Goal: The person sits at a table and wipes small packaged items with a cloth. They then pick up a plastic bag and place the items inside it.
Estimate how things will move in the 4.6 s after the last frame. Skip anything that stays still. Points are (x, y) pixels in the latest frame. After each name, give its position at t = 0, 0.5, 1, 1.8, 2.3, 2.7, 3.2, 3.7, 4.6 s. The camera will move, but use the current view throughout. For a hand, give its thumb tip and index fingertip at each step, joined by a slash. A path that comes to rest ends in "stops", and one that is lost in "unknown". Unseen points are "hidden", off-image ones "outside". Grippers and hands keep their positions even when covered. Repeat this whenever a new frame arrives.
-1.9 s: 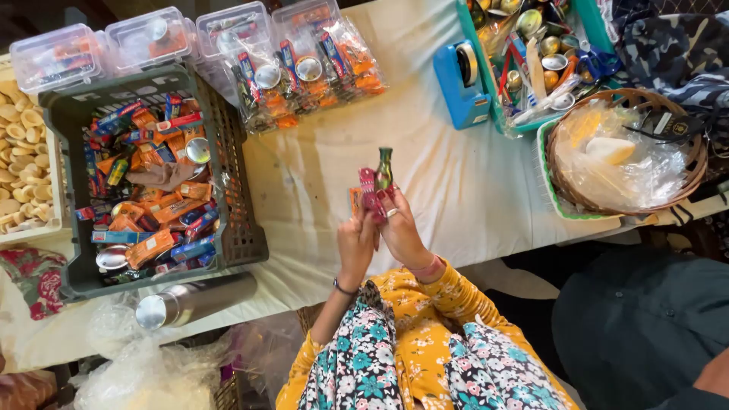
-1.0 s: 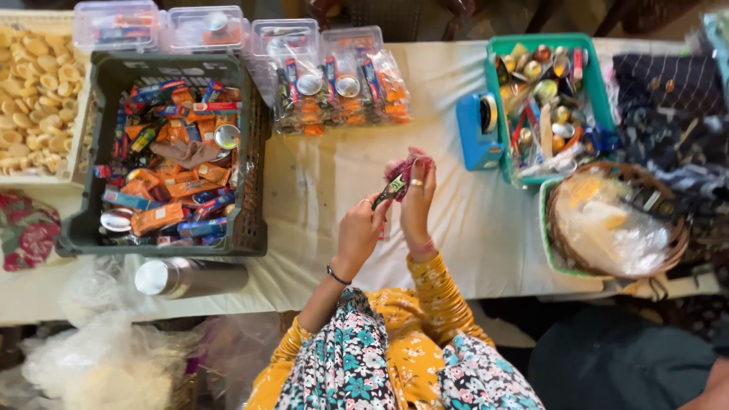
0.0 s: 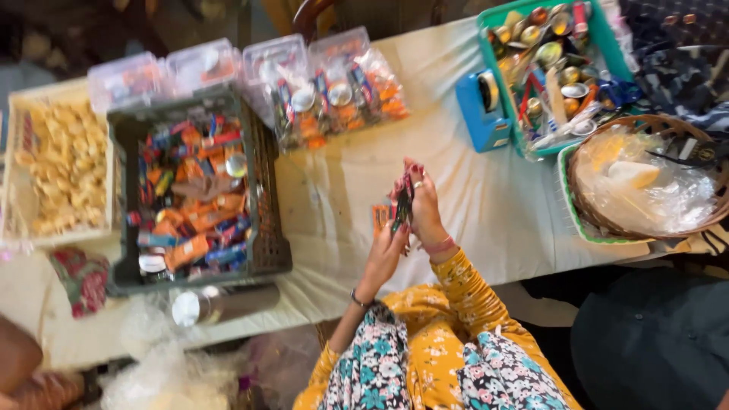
small dark green bottle: (403, 206) (367, 196) (409, 230) (410, 197) (446, 209) stops
red patterned cloth: (406, 186) (379, 217) (425, 199) (415, 228) (469, 226) (445, 209) (387, 219) (395, 197) (401, 182)
blue and red toothpaste box: (393, 210) (393, 210) (393, 210) (393, 210) (389, 216) (388, 213) (388, 248) (398, 228) (400, 227)
left hand: (400, 225)/(406, 232) (382, 229)/(329, 178) (420, 257)/(419, 257) (400, 226)/(368, 211) (406, 234)/(382, 230) (394, 233)/(395, 234) (401, 261)/(391, 256) (401, 250)/(395, 237) (395, 233)/(398, 232)
right hand: (415, 166)/(404, 160) (375, 211)/(369, 216) (438, 177)/(417, 193) (416, 214)/(407, 207) (483, 219)/(478, 215) (466, 205)/(455, 193) (391, 230)/(386, 222) (405, 190)/(404, 179) (421, 179)/(411, 177)

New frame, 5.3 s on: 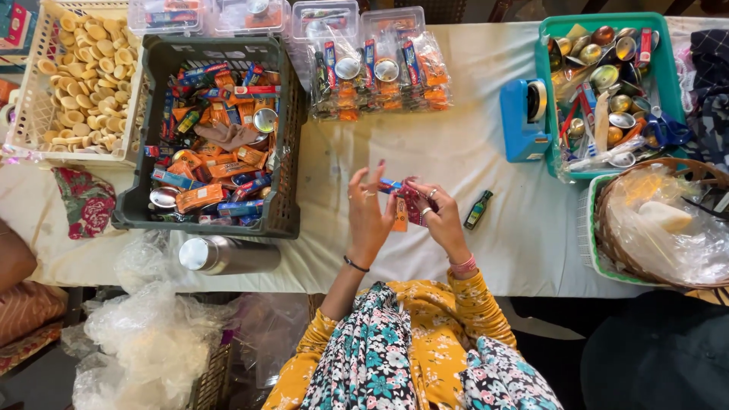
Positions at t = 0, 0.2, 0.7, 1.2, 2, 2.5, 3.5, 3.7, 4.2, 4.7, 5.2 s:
red patterned cloth: (413, 202) (436, 187) (428, 191) (441, 188) (444, 193) (421, 197) (415, 194) (408, 204) (440, 188) (424, 192) (434, 197)
blue and red toothpaste box: (393, 187) (415, 199) (413, 201) (429, 206) (449, 211) (401, 193) (434, 166) (400, 179) (431, 219) (433, 213) (420, 204)
left hand: (391, 192)/(370, 164) (406, 205)/(408, 191) (418, 210)/(419, 191) (422, 221)/(420, 197) (443, 243)/(429, 234) (406, 220)/(395, 181) (414, 205)/(410, 220) (399, 199)/(382, 170) (437, 240)/(422, 221) (433, 237)/(417, 220) (407, 205)/(404, 215)
right hand: (421, 197)/(413, 183) (445, 180)/(440, 177) (439, 185)/(433, 184) (461, 185)/(456, 177) (462, 182)/(446, 180) (429, 194)/(428, 189) (428, 194)/(418, 191) (415, 202)/(410, 196) (453, 196)/(443, 192) (451, 188)/(435, 184) (446, 200)/(429, 193)

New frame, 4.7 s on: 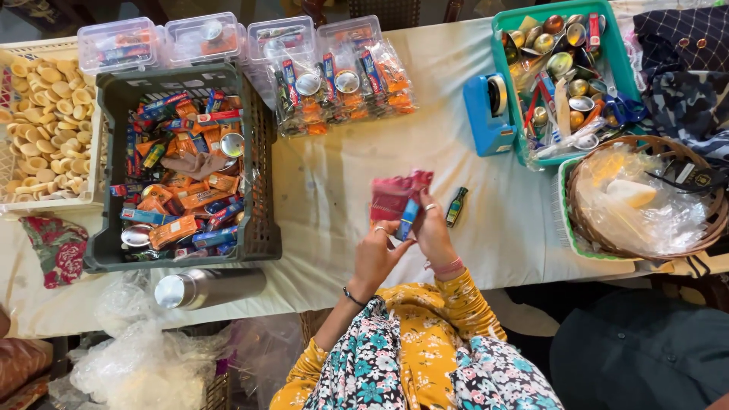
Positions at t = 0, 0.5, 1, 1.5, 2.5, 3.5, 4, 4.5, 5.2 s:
red patterned cloth: (398, 196) (409, 200) (442, 209) (440, 216) (384, 204) (368, 204) (350, 214) (381, 183) (414, 206)
blue and red toothpaste box: (408, 216) (398, 208) hidden hidden (426, 223) stops
small orange packet: (375, 220) (375, 220) (384, 216) (388, 222) hidden hidden (355, 191) (353, 206) (388, 218)
left hand: (411, 240)/(394, 224) (383, 210)/(382, 221) (392, 233)/(369, 216) (380, 226)/(367, 215) (351, 209)/(375, 202) (329, 203)/(369, 192) (322, 205)/(366, 187) (341, 203)/(370, 194) (403, 231)/(395, 200)
right hand: (424, 189)/(408, 187) (421, 201)/(404, 197) (448, 213)/(449, 207) (443, 227)/(442, 220) (368, 239)/(363, 211) (367, 235)/(363, 209) (349, 253)/(345, 224) (374, 212)/(370, 194) (411, 209)/(409, 206)

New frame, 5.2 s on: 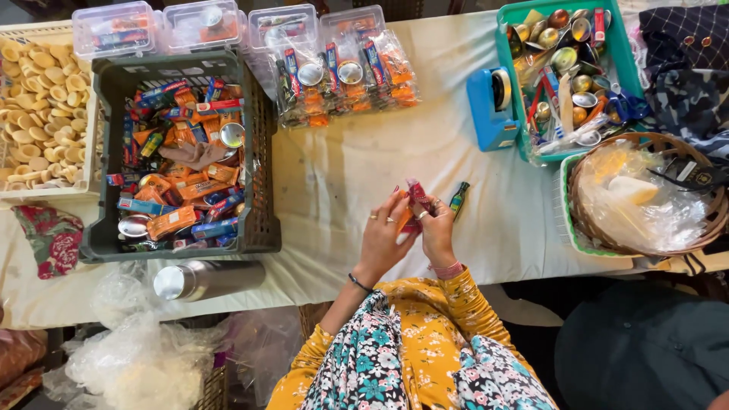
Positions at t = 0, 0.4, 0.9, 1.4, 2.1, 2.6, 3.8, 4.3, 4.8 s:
red patterned cloth: (419, 199) (411, 199) (358, 214) (362, 208) (371, 206) (399, 206) (401, 209) (400, 210) (490, 247)
small orange packet: (404, 219) (385, 201) (379, 189) (383, 193) (379, 188) (368, 198) (376, 207) (381, 209) (410, 244)
left hand: (409, 225)/(402, 194) (390, 213)/(381, 183) (337, 198)/(368, 190) (343, 200)/(380, 190) (338, 197)/(370, 190) (351, 195)/(361, 180) (376, 211)/(371, 200) (376, 212)/(370, 203) (395, 243)/(399, 235)
right hand: (415, 202)/(414, 199) (436, 196)/(422, 196) (363, 235)/(362, 202) (361, 234)/(364, 198) (367, 232)/(366, 200) (403, 213)/(395, 207) (397, 210)/(401, 195) (400, 210)/(401, 193) (491, 243)/(496, 233)

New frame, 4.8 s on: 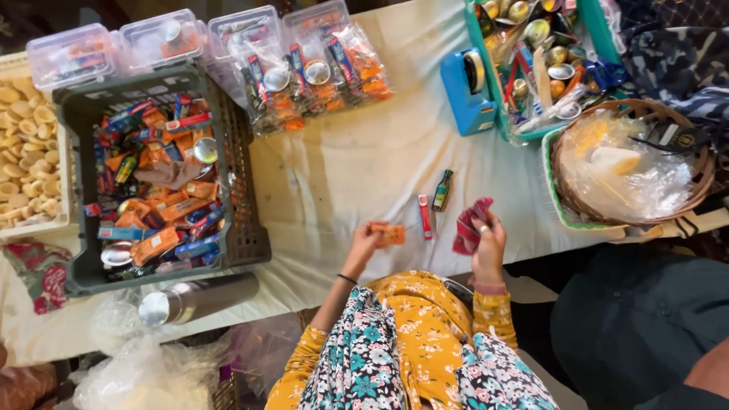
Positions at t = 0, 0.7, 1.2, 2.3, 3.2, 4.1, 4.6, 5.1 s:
small dark green bottle: (442, 190) (442, 190) (442, 190) (442, 190) (442, 190) (439, 191) (443, 183) (411, 155)
red patterned cloth: (470, 225) (462, 230) (453, 241) (466, 213) stops
small orange packet: (388, 233) (390, 209) stops
small clear plastic bag: hidden hidden hidden (574, 198) (368, 229) (325, 179) (346, 183) (363, 185)
left hand: (381, 232)/(385, 223) (371, 253)/(364, 246) (343, 252)/(348, 247) (336, 262)/(338, 263) (367, 234)/(372, 215) (324, 162)/(328, 158) (345, 173)/(339, 172) (367, 181)/(361, 179)
right hand: (475, 220)/(479, 209) (467, 226)/(470, 216) (459, 237)/(461, 230) (543, 199)/(543, 206) (408, 229)/(415, 211) (437, 180)/(454, 173) (454, 178)/(452, 169) (418, 160)/(441, 129)

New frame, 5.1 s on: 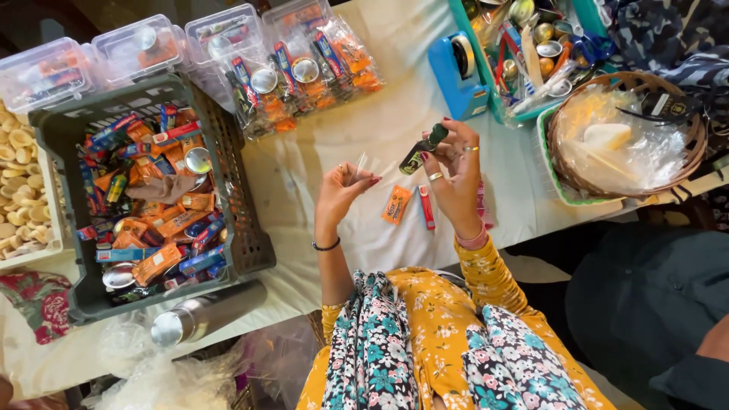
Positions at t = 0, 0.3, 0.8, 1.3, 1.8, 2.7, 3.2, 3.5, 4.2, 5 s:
small dark green bottle: (421, 150) (412, 154) (390, 165) (374, 186) (398, 165) (379, 196) (327, 180) (332, 178) (346, 183) (351, 180)
blue and red toothpaste box: (427, 207) (427, 207) (427, 207) (427, 207) (427, 207) (427, 207) (423, 200) (424, 190) (432, 168) (420, 156)
small clear plastic bag: (367, 182) (366, 186) (374, 195) (380, 195) (395, 187) (389, 192) (335, 163) (341, 177) (357, 181) (357, 183)
left hand: (371, 178)/(365, 176) (374, 180)/(375, 170) (386, 186)/(390, 173) (385, 179)/(371, 143) (385, 185)/(381, 173) (393, 186)/(392, 181) (345, 171)/(331, 161) (349, 172)/(347, 157) (363, 171)/(367, 167) (372, 182)/(370, 178)
right hand: (425, 154)/(447, 122) (416, 157)/(436, 125) (402, 160)/(418, 136) (388, 183)/(394, 162) (415, 154)/(424, 141) (391, 167)/(393, 161) (418, 203)/(432, 184) (423, 191)/(430, 175) (432, 183)/(434, 152) (433, 155)/(446, 137)

